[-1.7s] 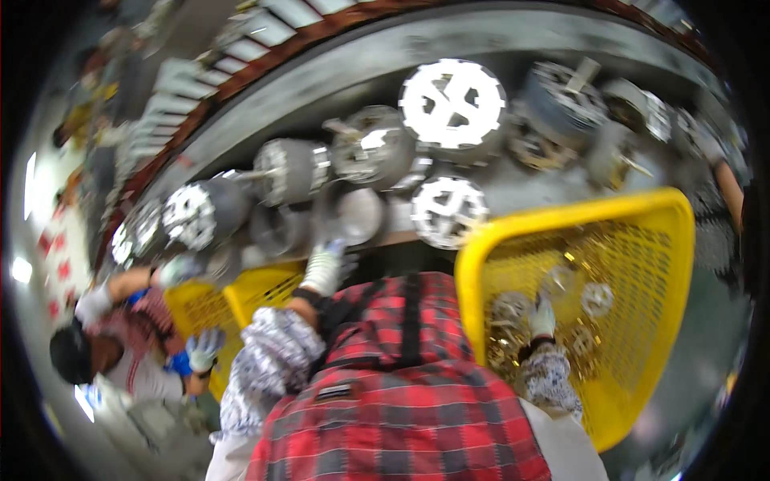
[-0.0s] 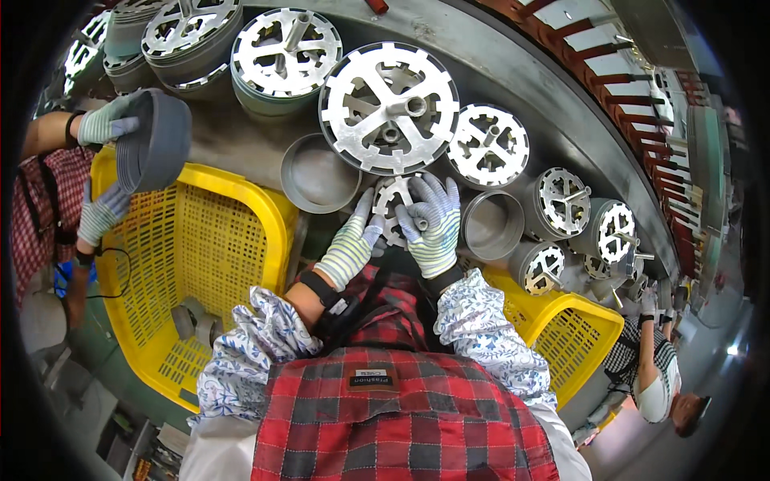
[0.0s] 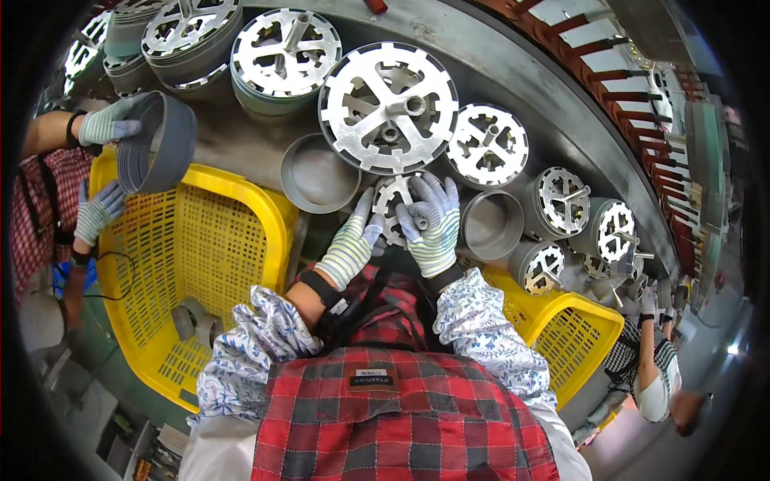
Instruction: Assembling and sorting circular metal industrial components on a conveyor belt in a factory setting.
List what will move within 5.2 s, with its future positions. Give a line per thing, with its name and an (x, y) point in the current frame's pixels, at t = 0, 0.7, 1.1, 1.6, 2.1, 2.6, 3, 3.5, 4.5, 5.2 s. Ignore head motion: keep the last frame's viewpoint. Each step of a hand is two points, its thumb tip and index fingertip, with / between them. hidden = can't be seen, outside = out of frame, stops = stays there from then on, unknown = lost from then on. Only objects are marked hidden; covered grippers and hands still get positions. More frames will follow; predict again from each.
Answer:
gray metal ring: (403, 212) (406, 204) (524, 274) (642, 266) (636, 274) (636, 274) (636, 274) hidden hidden hidden
notched metal wheel with shaft: (401, 210) (403, 201) (512, 271) (647, 264) (638, 260) (638, 260) (638, 260) hidden hidden hidden
gray metal ring: (492, 225) (492, 225) (492, 225) (492, 225) (464, 211) (443, 212) (443, 215) (465, 228) (460, 220) (642, 276)
notched metal wheel with shaft: hidden hidden (542, 336) (542, 336) (542, 336) (503, 305) (611, 358) (477, 234) (467, 220) (654, 283)
left hand: (382, 221)/(368, 191) (381, 208)/(371, 190) (342, 213)/(342, 199) (430, 222)/(414, 204) (421, 209)/(416, 201) (404, 213)/(397, 195) (406, 208)/(399, 185) (440, 239)/(426, 208) (434, 224)/(433, 196) (366, 246)/(359, 223)
right hand: (399, 210)/(412, 211) (405, 201)/(415, 181) (537, 317)/(545, 298) (661, 269)/(659, 267) (579, 338)/(580, 335) (498, 307)/(496, 304) (589, 356)/(586, 349) (468, 225)/(469, 227) (449, 221)/(459, 210) (660, 282)/(663, 280)

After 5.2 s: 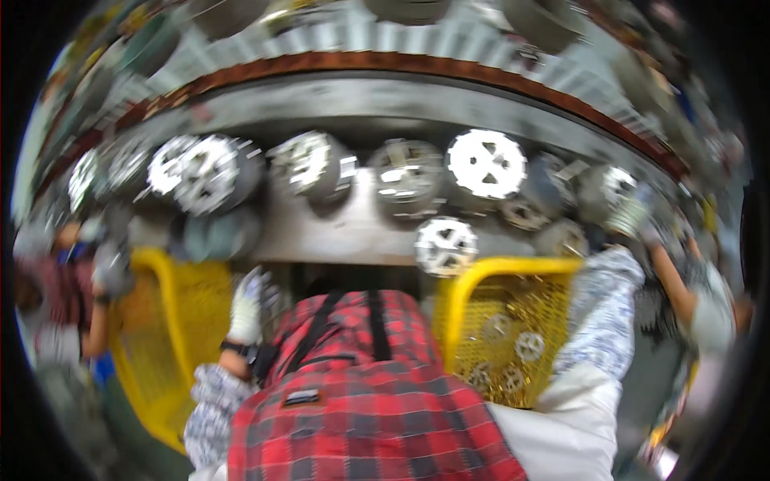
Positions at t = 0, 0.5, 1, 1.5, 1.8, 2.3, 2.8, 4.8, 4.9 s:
gray metal ring: (605, 192) (613, 177) (582, 189) (582, 189) (582, 189) (582, 189) (582, 189) hidden hidden
notched metal wheel with shaft: (618, 189) (625, 175) (586, 182) (586, 182) (586, 182) (586, 182) (586, 182) hidden hidden
teal metal ring: (214, 234) (216, 239) (187, 264) (334, 241) (346, 233) (335, 232) (336, 232) hidden hidden
notched metal wheel with shaft: (497, 327) (497, 327) (497, 327) (491, 326) (477, 315) (442, 298) (334, 233) hidden hidden
gray metal ring: hidden hidden hidden hidden (262, 233) (262, 233) (262, 233) (290, 231) (306, 235)
left hand: (255, 280)/(258, 269) (200, 250)/(214, 255) (191, 296)/(180, 284) (302, 260)/(297, 248) (311, 253)/(305, 242) (300, 245)/(301, 242) (323, 256)/(317, 239) (274, 267)/(277, 266) (293, 255)/(298, 258)
right hand: (629, 183)/(632, 179) (629, 178)/(647, 179) (587, 275)/(599, 270) (487, 330)/(495, 329) (482, 316)/(481, 315) (458, 297)/(467, 297) (328, 231)/(340, 229) (472, 345)/(476, 349) (448, 351)/(453, 358)

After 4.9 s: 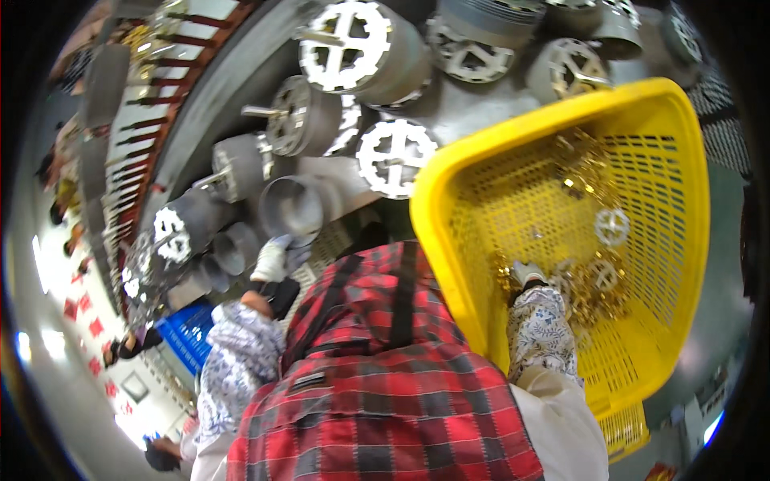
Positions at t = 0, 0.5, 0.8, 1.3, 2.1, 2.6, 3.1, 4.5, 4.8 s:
gray metal ring: (292, 208) (317, 192) (305, 204) (288, 212) (290, 215) (276, 220) (286, 219) (298, 214) (303, 213)
notched metal wheel with shaft: hidden (533, 249) (569, 237) (291, 211) (308, 232) (292, 224) (293, 218) (296, 216) (299, 215)
left hand: (289, 232)/(298, 231) (308, 216)/(315, 212) (305, 222)/(305, 210) (288, 224)/(295, 207) (311, 238)/(317, 227) (271, 221)/(285, 208) (288, 229)/(293, 213) (307, 230)/(296, 214) (310, 226)/(298, 210)
right hand: (517, 260)/(530, 265) (517, 235)/(519, 233) (576, 238)/(574, 234) (283, 208)/(283, 203) (284, 224)/(314, 191) (289, 223)/(286, 219) (286, 221)/(287, 219) (291, 214)/(293, 212) (295, 210)/(293, 208)

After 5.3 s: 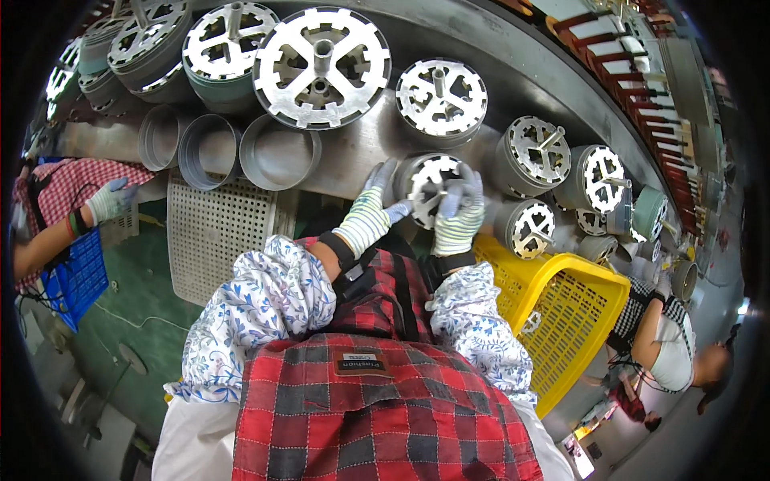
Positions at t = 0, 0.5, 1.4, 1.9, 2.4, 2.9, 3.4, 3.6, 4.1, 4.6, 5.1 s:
gray metal ring: (428, 188) (430, 195) (424, 190) (619, 230) (639, 196) stops
notched metal wheel with shaft: (439, 190) (432, 199) (429, 187) (626, 248) (653, 196) stops
gray metal ring: (280, 152) (280, 152) (280, 152) (280, 152) (280, 152) (280, 152) (269, 145) (282, 153) (392, 187) (403, 189) (408, 194)
notched metal wheel with shaft: hidden hidden hidden hidden hidden hidden (543, 318) (538, 335) (427, 298) (402, 189) (408, 194)
left hand: (402, 206)/(392, 164) (397, 193)/(395, 170) (396, 196)/(393, 175) (330, 171)/(331, 155) (368, 195)/(360, 176) (309, 197)/(299, 180) (255, 162)/(245, 160) (269, 179)/(266, 167) (353, 189)/(366, 161) (377, 190)/(369, 169) (385, 195)/(383, 162)
right hand: (455, 188)/(454, 181) (439, 195)/(444, 197) (428, 191)/(440, 184) (635, 254)/(634, 249) (657, 261)/(670, 263) (453, 297)/(454, 298) (550, 327)/(549, 319) (557, 339)/(542, 314) (444, 293)/(431, 290) (403, 184)/(413, 183) (412, 190)/(420, 192)

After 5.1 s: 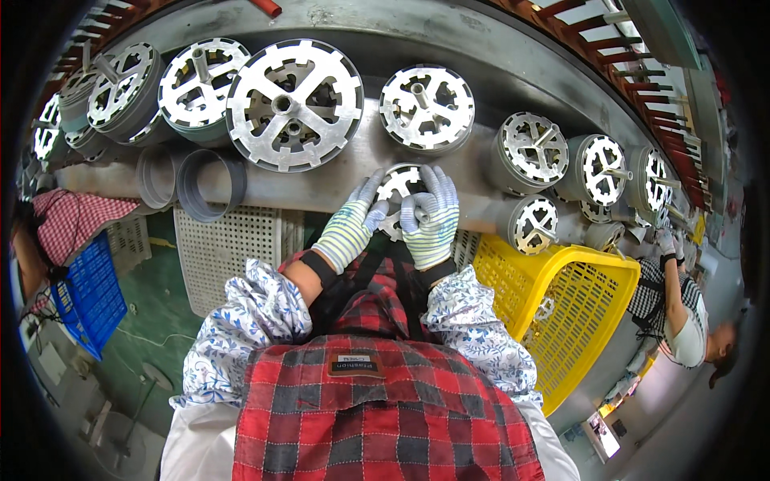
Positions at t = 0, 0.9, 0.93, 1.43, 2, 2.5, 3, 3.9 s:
gray metal ring: (405, 201) (433, 205) (448, 202) (538, 143) stops
notched metal wheel with shaft: (405, 201) (444, 211) (461, 209) (548, 148) (554, 137) stops
blue-gray metal ring: (212, 184) (212, 184) (212, 184) (212, 184) (212, 184) (212, 184) (216, 175) (407, 212)
left hand: (382, 205)/(377, 172) (344, 182)/(338, 162) (338, 179)/(331, 159) (317, 199)/(312, 178) (273, 220)/(261, 200) (249, 236)/(239, 222) (207, 190)/(220, 193) (372, 207)/(372, 178)
right hand: (408, 199)/(415, 200) (446, 218)/(458, 208) (462, 222)/(477, 212) (538, 111)/(576, 79) (517, 288)/(519, 287) (474, 266)/(467, 264) (535, 281)/(530, 275) (453, 254)/(456, 237)

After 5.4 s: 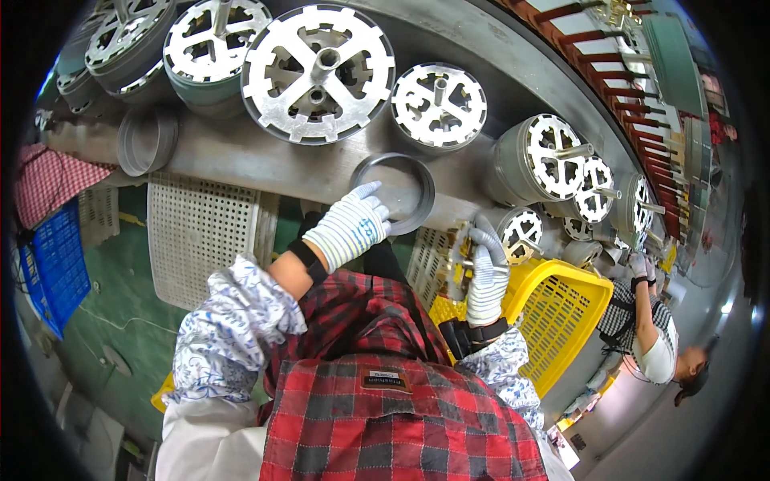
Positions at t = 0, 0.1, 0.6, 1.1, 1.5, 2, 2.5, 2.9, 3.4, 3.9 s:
blue-gray metal ring: (392, 194) (395, 193) (394, 193) (391, 188) (489, 244) (598, 165) (621, 210) (621, 210) (621, 210) hidden
notched metal wheel with shaft: (461, 261) (434, 242) (394, 193) (394, 187) (507, 258) (622, 172) (635, 210) (635, 210) (635, 210) hidden
notched metal wheel with shaft: hidden hidden hidden hidden hidden (521, 377) (471, 341) (444, 335) (460, 334) (546, 334)
left hand: (377, 230)/(378, 228) (377, 227)/(381, 225) (366, 199)/(356, 175) (367, 190)/(361, 171) (319, 202)/(320, 180) (337, 179)/(332, 154) (327, 189)/(314, 161) (310, 206)/(302, 182) (192, 231)/(183, 217) (169, 158)/(157, 140)
right hand: (478, 244)/(468, 231) (458, 228)/(455, 214) (402, 185)/(403, 171) (395, 186)/(405, 166) (512, 259)/(523, 257) (627, 158)/(641, 156) (475, 337)/(471, 336) (435, 336)/(441, 341) (479, 317)/(471, 323) (558, 340)/(552, 330)

